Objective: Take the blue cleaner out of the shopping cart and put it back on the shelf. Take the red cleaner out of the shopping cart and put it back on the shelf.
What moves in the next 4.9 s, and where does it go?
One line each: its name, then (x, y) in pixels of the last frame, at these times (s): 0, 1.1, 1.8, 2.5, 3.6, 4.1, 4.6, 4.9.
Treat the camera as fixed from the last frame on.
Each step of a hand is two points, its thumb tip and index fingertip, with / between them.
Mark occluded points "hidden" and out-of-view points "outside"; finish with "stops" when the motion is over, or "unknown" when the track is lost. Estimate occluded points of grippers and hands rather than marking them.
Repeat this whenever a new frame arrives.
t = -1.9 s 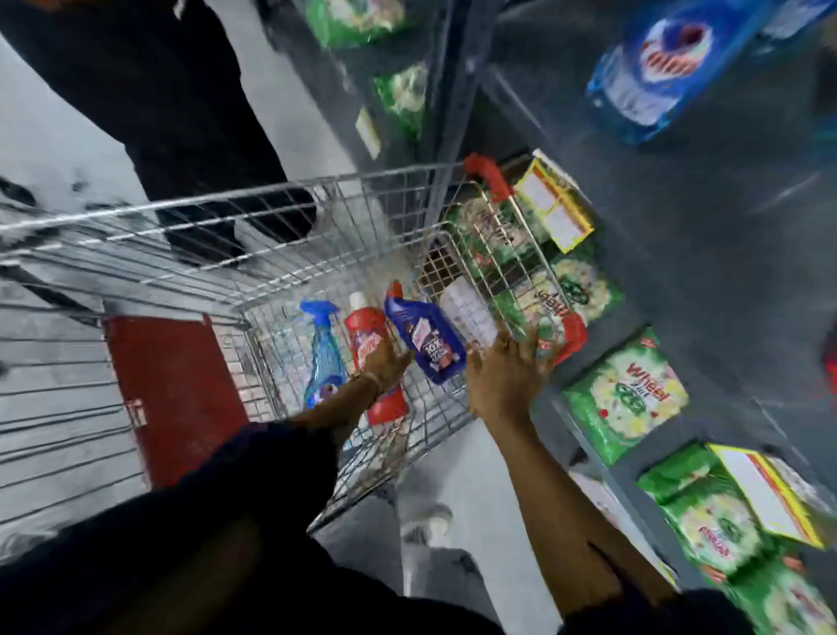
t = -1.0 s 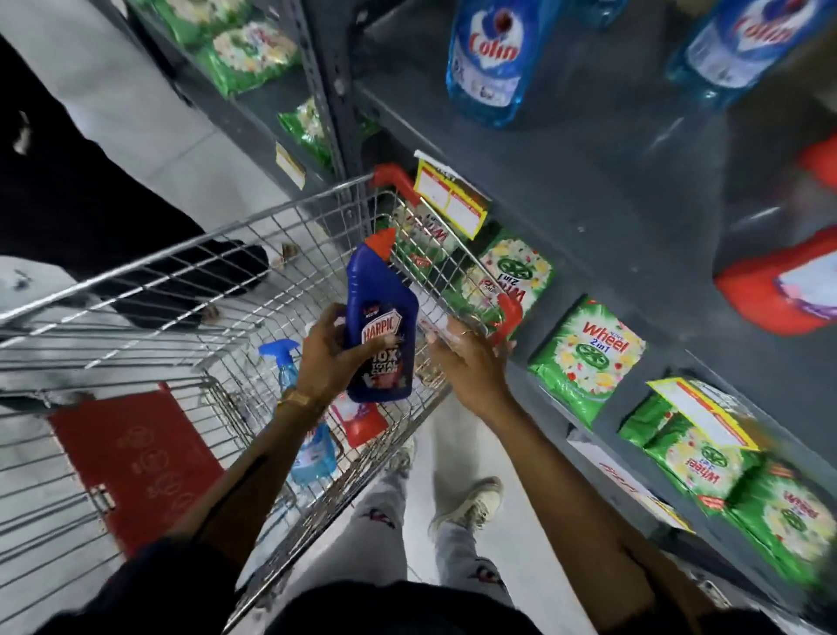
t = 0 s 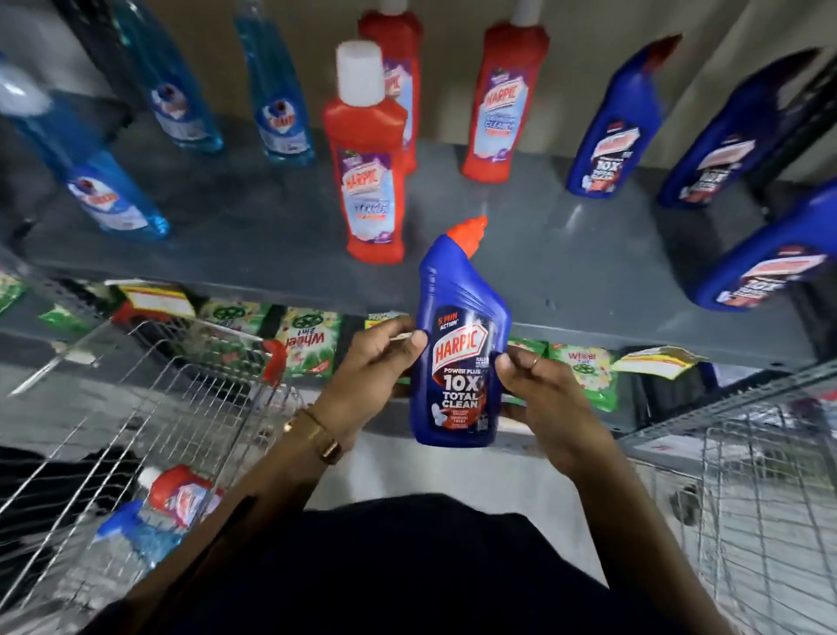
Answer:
dark blue Harpic bottle: (459, 347) (631, 242) stops
red Harpic bottle: (187, 498) (187, 498) (187, 498) (187, 493) (360, 365) (491, 225) (515, 191) (521, 194)
left hand: (421, 333)/(436, 327) (579, 252)/(576, 220) (171, 499)/(175, 498) (206, 485)/(206, 495) (324, 359)/(349, 369) (454, 238)/(471, 235) (484, 202)/(488, 199) (431, 280)/(429, 259)
right hand: (496, 358)/(477, 359) (659, 293)/(661, 281) (192, 435)/(196, 438) (191, 432)/(225, 436) (394, 366)/(378, 371) (516, 253)/(494, 242) (534, 216)/(525, 192) (509, 281)/(511, 271)

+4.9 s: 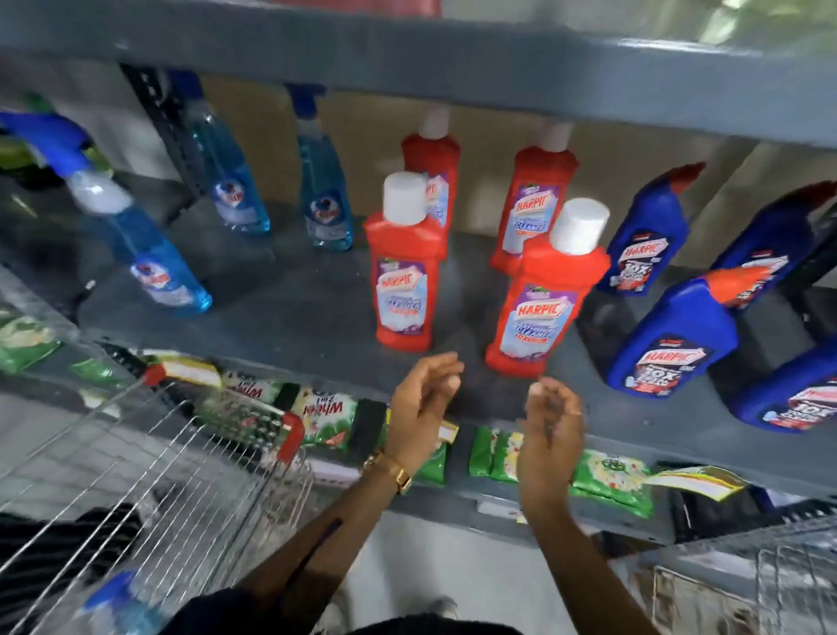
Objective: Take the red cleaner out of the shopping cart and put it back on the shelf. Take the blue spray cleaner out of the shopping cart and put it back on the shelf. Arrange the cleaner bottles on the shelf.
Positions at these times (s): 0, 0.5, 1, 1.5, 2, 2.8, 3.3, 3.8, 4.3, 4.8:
blue Colin spray bottle: (131, 615) (131, 615) outside (132, 625) (138, 472) (268, 302) (284, 250) (280, 251) stops
left hand: (455, 382)/(453, 359) (126, 609)/(116, 616) outside outside (112, 523)/(150, 497) (246, 338)/(259, 317) (262, 279)/(264, 259) (329, 318)/(245, 268) (324, 323)/(246, 269) (346, 349)/(267, 314)
right hand: (535, 390)/(537, 380) (174, 573)/(179, 574) (178, 585)/(197, 582) (158, 584)/(171, 582) (184, 499)/(178, 493) (299, 344)/(282, 326) (312, 292)/(315, 277) (459, 366)/(505, 369) (477, 349)/(530, 345) (523, 367)/(605, 376)

